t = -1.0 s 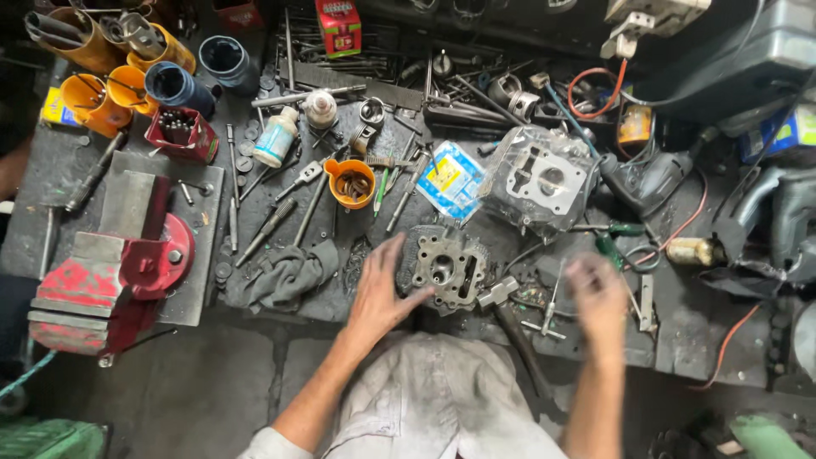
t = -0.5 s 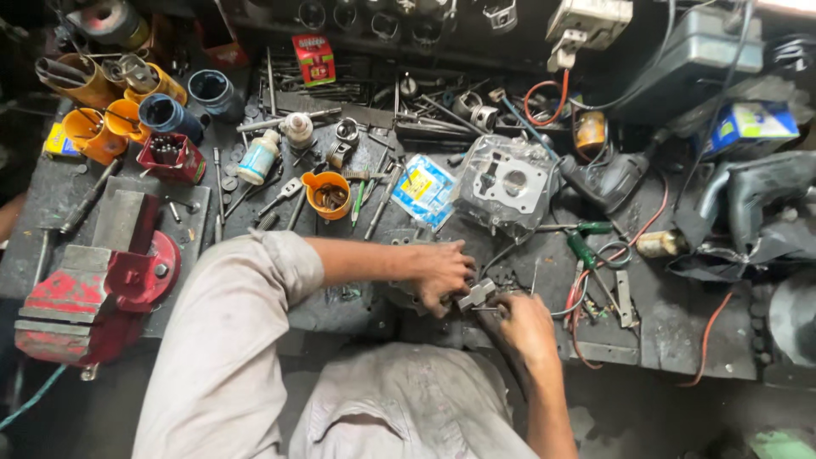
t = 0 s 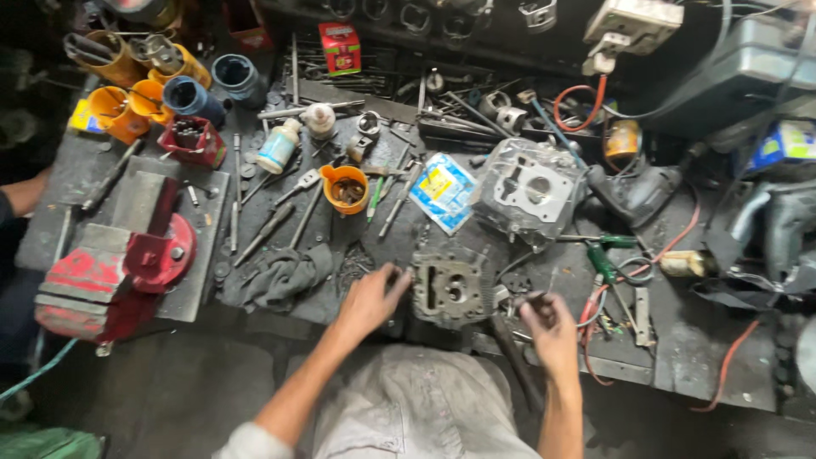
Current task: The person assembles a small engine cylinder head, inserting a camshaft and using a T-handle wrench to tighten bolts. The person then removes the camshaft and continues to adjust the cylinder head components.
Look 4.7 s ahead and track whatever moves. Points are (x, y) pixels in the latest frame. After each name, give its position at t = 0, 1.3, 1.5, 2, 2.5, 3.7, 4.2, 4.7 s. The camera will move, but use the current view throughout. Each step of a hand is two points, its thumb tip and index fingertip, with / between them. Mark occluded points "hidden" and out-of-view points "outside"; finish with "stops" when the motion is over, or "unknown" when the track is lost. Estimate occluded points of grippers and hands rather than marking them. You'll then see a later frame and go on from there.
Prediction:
bare grey cylinder head: (451, 288) (451, 288) (451, 288) (451, 288) (451, 288) (425, 298) stops
dark grey rag: (275, 279) (400, 244) (336, 303) stops
small metal pin: (203, 190) (203, 190) (203, 190) (307, 240) (418, 292) (438, 291) (439, 286) hidden
left hand: (408, 277)/(394, 275) (352, 310)/(350, 286) (340, 295)/(339, 278) (209, 190)/(180, 176) (387, 318)/(399, 304) (407, 317)/(394, 302) (417, 323)/(410, 300) (418, 322)/(412, 298)
right hand: (522, 308)/(527, 297) (426, 220)/(401, 207) (328, 310)/(321, 272) (370, 299)/(362, 288) (420, 292)/(416, 266) (444, 293)/(461, 285) (444, 290)/(457, 288) (443, 293)/(454, 290)

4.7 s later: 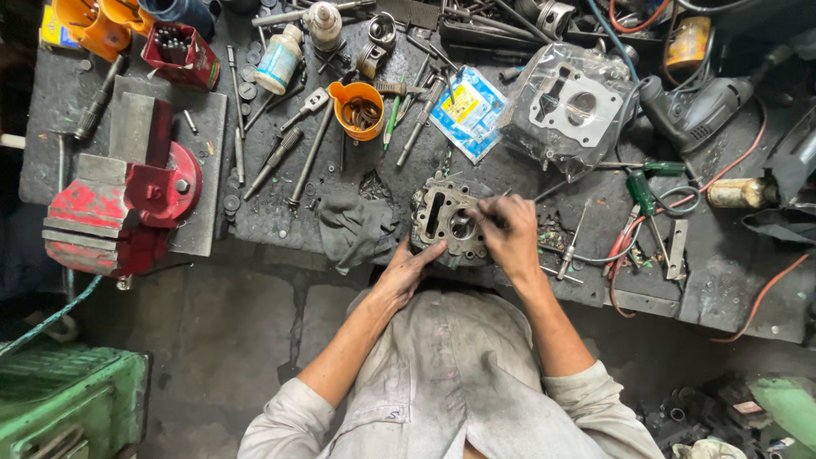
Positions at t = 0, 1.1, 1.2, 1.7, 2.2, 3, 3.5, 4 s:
bare grey cylinder head: (454, 222) (453, 219) (453, 219) (452, 220) (447, 214) (438, 201) stops
dark grey rag: (356, 227) (356, 227) (356, 227) (356, 227) (356, 227) (344, 208) (323, 201) (383, 205)
left hand: (443, 245)/(437, 222) (444, 246)/(436, 223) (444, 246)/(433, 224) (442, 247)/(435, 223) (439, 240)/(425, 216) (356, 254)/(347, 222) (315, 219)/(306, 195) (382, 223)/(377, 214)
right hand: (470, 215)/(483, 212) (463, 241)/(471, 216) (464, 241)/(472, 218) (466, 243)/(470, 222) (567, 184)/(573, 165) (452, 44)/(450, 27) (380, 168)/(379, 158) (396, 182)/(370, 176)

